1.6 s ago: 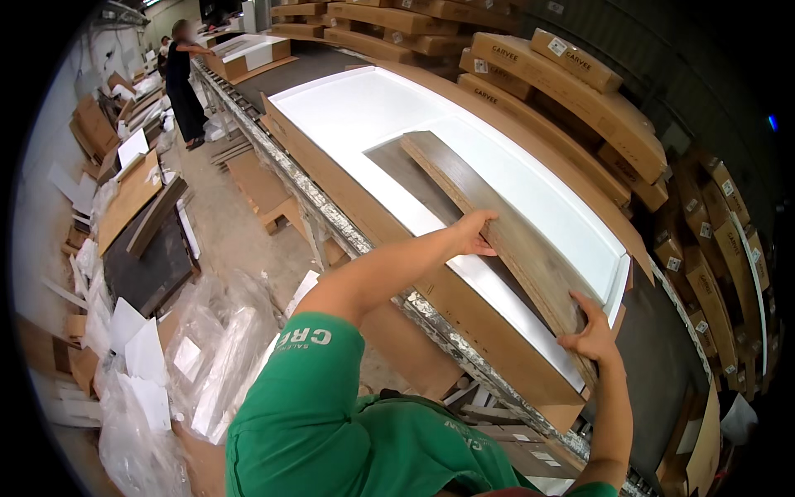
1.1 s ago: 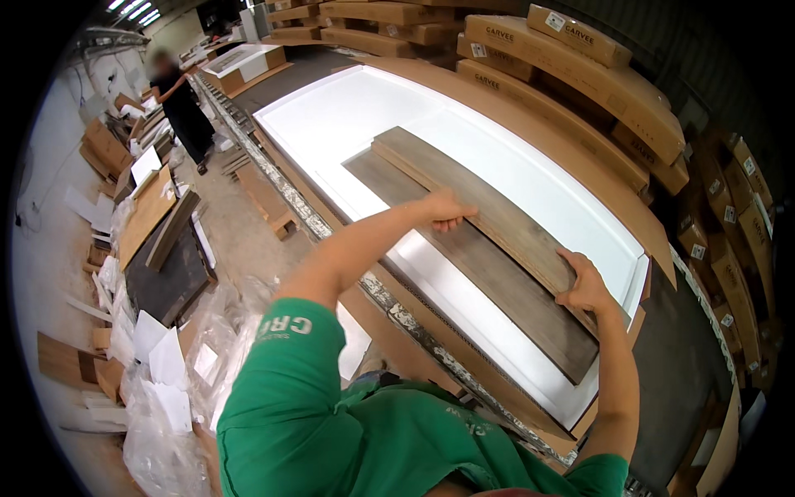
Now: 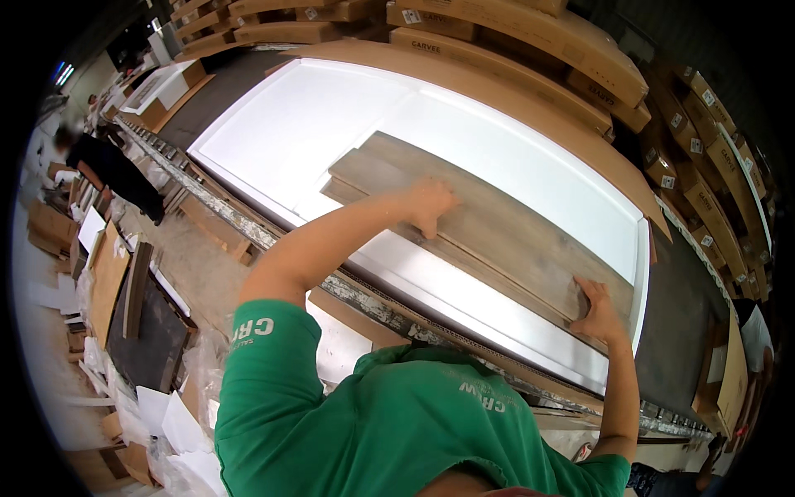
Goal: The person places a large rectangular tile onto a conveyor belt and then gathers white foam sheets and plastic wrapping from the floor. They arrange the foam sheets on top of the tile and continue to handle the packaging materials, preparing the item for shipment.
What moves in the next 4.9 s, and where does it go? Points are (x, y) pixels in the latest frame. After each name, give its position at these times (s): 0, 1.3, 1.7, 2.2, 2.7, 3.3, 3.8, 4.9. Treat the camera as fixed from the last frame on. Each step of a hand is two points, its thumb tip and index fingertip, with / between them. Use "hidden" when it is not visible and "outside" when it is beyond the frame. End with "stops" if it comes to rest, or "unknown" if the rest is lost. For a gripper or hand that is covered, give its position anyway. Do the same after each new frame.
folding wood-grain panel: (484, 230) (512, 273) (502, 267) (508, 271) (596, 307) stops
left hand: (424, 230)/(458, 204) (441, 277)/(466, 244) (432, 225)/(436, 189) (437, 225)/(445, 193) (468, 268)/(478, 240) (578, 392)/(590, 364) (593, 454)/(601, 453) outside
right hand: (575, 327)/(579, 281) (574, 360)/(589, 330) (602, 341)/(615, 322) (636, 389)/(646, 382) (492, 475)/(498, 472) outside outside outside

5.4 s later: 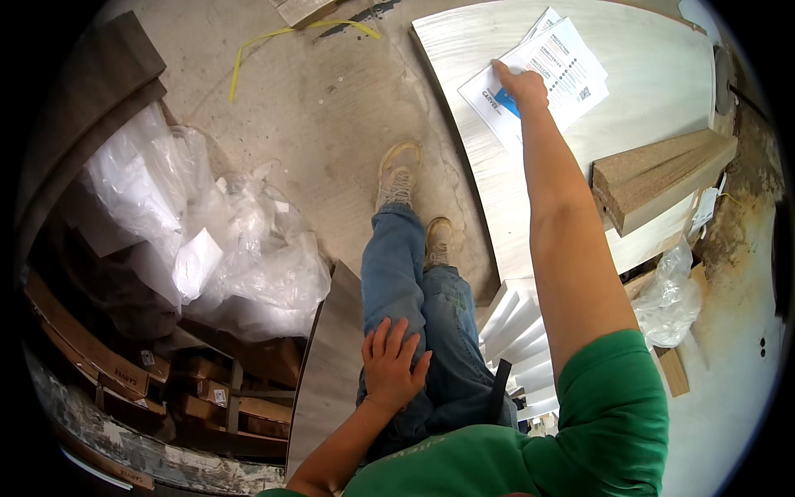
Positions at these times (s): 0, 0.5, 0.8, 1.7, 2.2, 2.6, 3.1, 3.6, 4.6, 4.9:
white and blue instruction booklet: (537, 84) (538, 73) (564, 111) (331, 496) (297, 493) (302, 484) stops
large grey wood-grain panel: (329, 367) (329, 367) (329, 367) (329, 367) (329, 367) (329, 367) (333, 364) (342, 368) (372, 407) (364, 414)
left hand: (427, 354)/(416, 340) (431, 352)/(419, 337) (436, 354)/(423, 339) outside outside outside (354, 456)/(358, 445) (364, 456)/(364, 449) (350, 446)/(353, 444) (348, 448)/(353, 446)
right hand: (498, 65)/(517, 86) (510, 85)/(523, 86) (548, 131)/(554, 123) (465, 400)/(460, 386) (432, 388)/(429, 374) (390, 421)/(385, 412) (375, 431)/(366, 420) (427, 374)/(432, 358) unknown

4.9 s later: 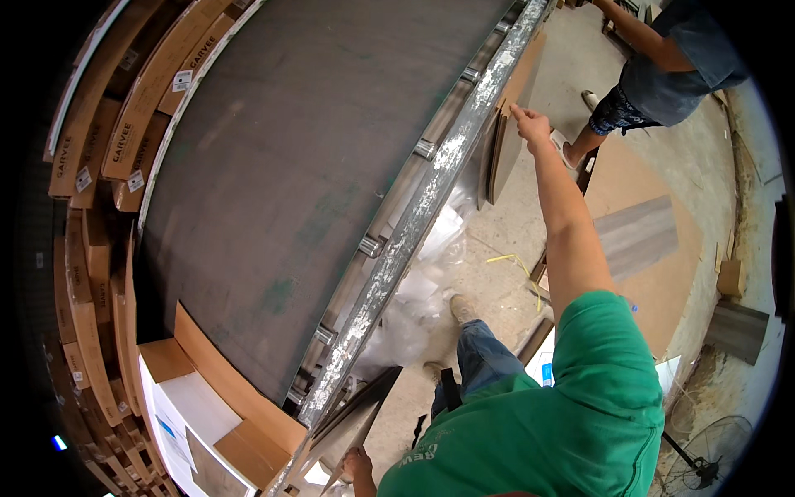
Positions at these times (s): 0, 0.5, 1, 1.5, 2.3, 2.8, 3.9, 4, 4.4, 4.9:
large grey wood-grain panel: (358, 441) (359, 439) (359, 437) (361, 431) (374, 427) (385, 416) (408, 453) (412, 458) (413, 452) (422, 432)
large grey wood-grain panel: (512, 130) (514, 130) (538, 136) (500, 259) (489, 345) (427, 376) (431, 389) (439, 390) (436, 386) (439, 392)
left hand: (363, 448)/(359, 451) (370, 456)/(358, 452) (356, 470)/(353, 471) (355, 454)/(352, 457) (373, 445)/(371, 444) (389, 433)/(388, 433) (426, 439)/(413, 440) (434, 440)/(419, 439) (434, 441)/(404, 443) (437, 441)/(438, 440)
right hand: (513, 108)/(515, 115) (522, 110)/(522, 116) (538, 149)/(541, 160) (519, 314)/(513, 317) (493, 416)/(501, 422) (396, 455)/(408, 453) (422, 431)/(410, 418) (419, 432)/(414, 420) (415, 409)/(414, 404) (443, 397)/(430, 395)

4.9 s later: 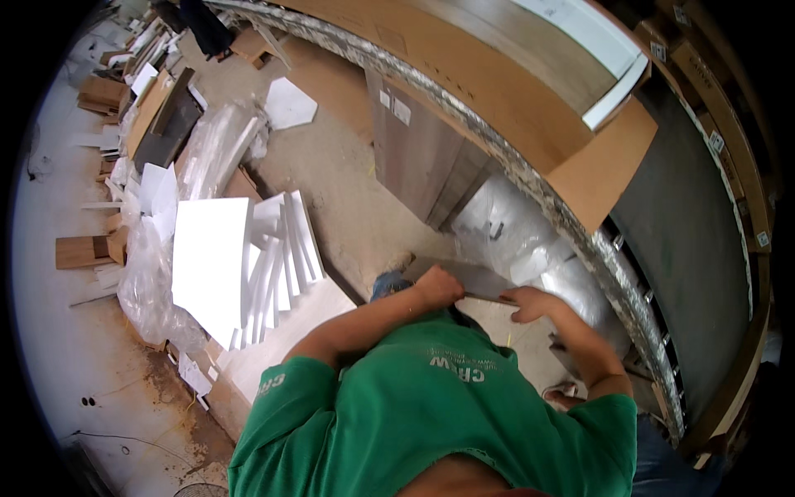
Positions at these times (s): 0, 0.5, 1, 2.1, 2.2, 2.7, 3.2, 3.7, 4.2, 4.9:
large grey wood-grain panel: (460, 280) (388, 244) (191, 94) outside outside outside outside outside stops
large grey wood-grain panel: (478, 296) (413, 257) (271, 108) (473, 0) (484, 4) (473, 26) outside outside hidden hidden
left hand: (453, 297)/(449, 296) (386, 238)/(387, 237) (298, 235)/(318, 247) outside outside (363, 33)/(363, 32) (313, 214)/(315, 216) (287, 258)/(290, 263) (296, 265)/(300, 270) (280, 264)/(285, 267)
right hand: (514, 315)/(505, 298) (441, 249)/(452, 246) (278, 91)/(297, 89) (622, 74)/(616, 87) (624, 80)/(619, 93) (621, 103)/(634, 109) (462, 31)/(458, 14) (481, 23)/(486, 19) (326, 82)/(324, 75) (394, 196)/(398, 199)

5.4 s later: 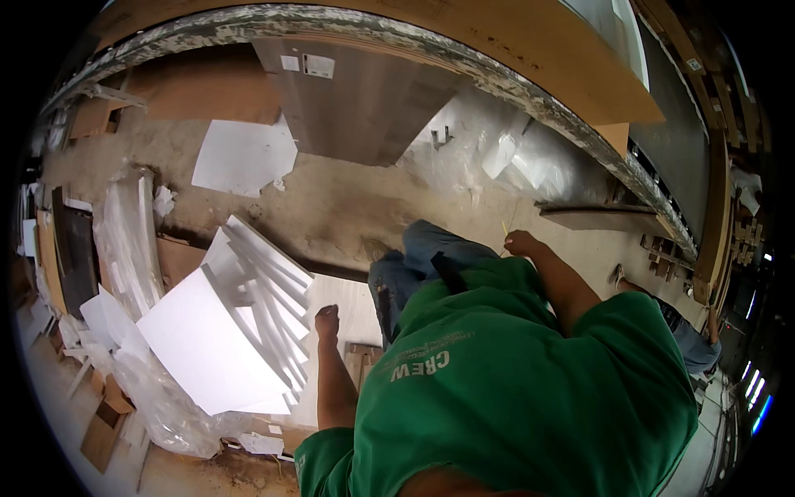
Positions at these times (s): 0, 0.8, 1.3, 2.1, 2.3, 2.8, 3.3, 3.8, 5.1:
narrow white foam strip: hidden hidden hidden (476, 180) (476, 202) (505, 191) (505, 178) (503, 188) (450, 345)
long rectangular white foam sheet: hidden hidden hidden hidden hidden hidden (536, 148) (528, 141) (505, 371)
large clear plastic bag of foam: (497, 149) (469, 141) (467, 141) (501, 154) (501, 154) (518, 163) (522, 173) (568, 371) (568, 371)
left hand: (334, 307)/(333, 309) (493, 239)/(492, 237) (479, 226)/(477, 224) (491, 212)/(492, 212) (500, 238)/(498, 237) (539, 215)/(533, 208) (513, 206)/(506, 205) (522, 218)/(520, 217) (465, 348)/(467, 324)
right hand: (507, 248)/(511, 247) (434, 139)/(436, 137) (438, 141)/(436, 139) (513, 216)/(508, 212) (546, 167)/(547, 158) (536, 186)/(531, 186) (524, 173)/(522, 166) (528, 162)/(526, 151) (432, 372)/(446, 356)

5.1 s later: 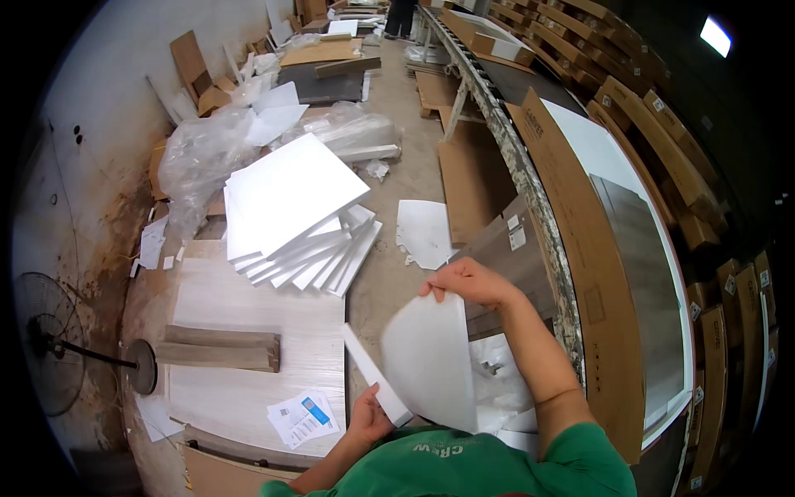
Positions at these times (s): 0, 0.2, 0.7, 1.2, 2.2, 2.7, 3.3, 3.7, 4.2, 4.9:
narrow white foam strip: (375, 373) (334, 371) (262, 317) (240, 283) (285, 214) (311, 144) (295, 106) (313, 104) (327, 92) (331, 75)
long rectangular white foam sheet: (432, 360) (365, 322) (291, 267) (248, 244) (287, 200) (313, 142) (308, 109) (326, 117) (338, 102) (342, 80)
thick square white foam sheet: (292, 193) (292, 193) (292, 193) (292, 193) (280, 177) (289, 137) (302, 110) (317, 120) (327, 110) (329, 88)
white foam slab: hidden hidden (345, 136) (345, 136) (345, 136) (345, 136) (345, 136) (360, 137) (365, 139) (382, 105)
clear plastic bag of foam slabs: (354, 134) (354, 134) (354, 134) (354, 134) (354, 134) (354, 134) (354, 131) (363, 147) stops
left hand: (377, 386)/(396, 384) (339, 377)/(361, 371) (290, 322)/(290, 312) (279, 284)/(276, 283) (308, 211)/(309, 218) (324, 142)/(321, 152) (310, 106)/(309, 115) (327, 102)/(326, 113) (337, 91)/(334, 101) (341, 75)/(337, 84)
right hand: (436, 282)/(439, 300) (410, 257)/(414, 268) (375, 242)/(356, 236) (380, 195)/(388, 196) (346, 186)/(345, 194) (345, 149)/(338, 156) (376, 109)/(377, 111) (383, 133)/(384, 132) (385, 133)/(383, 132) (403, 103)/(401, 101)

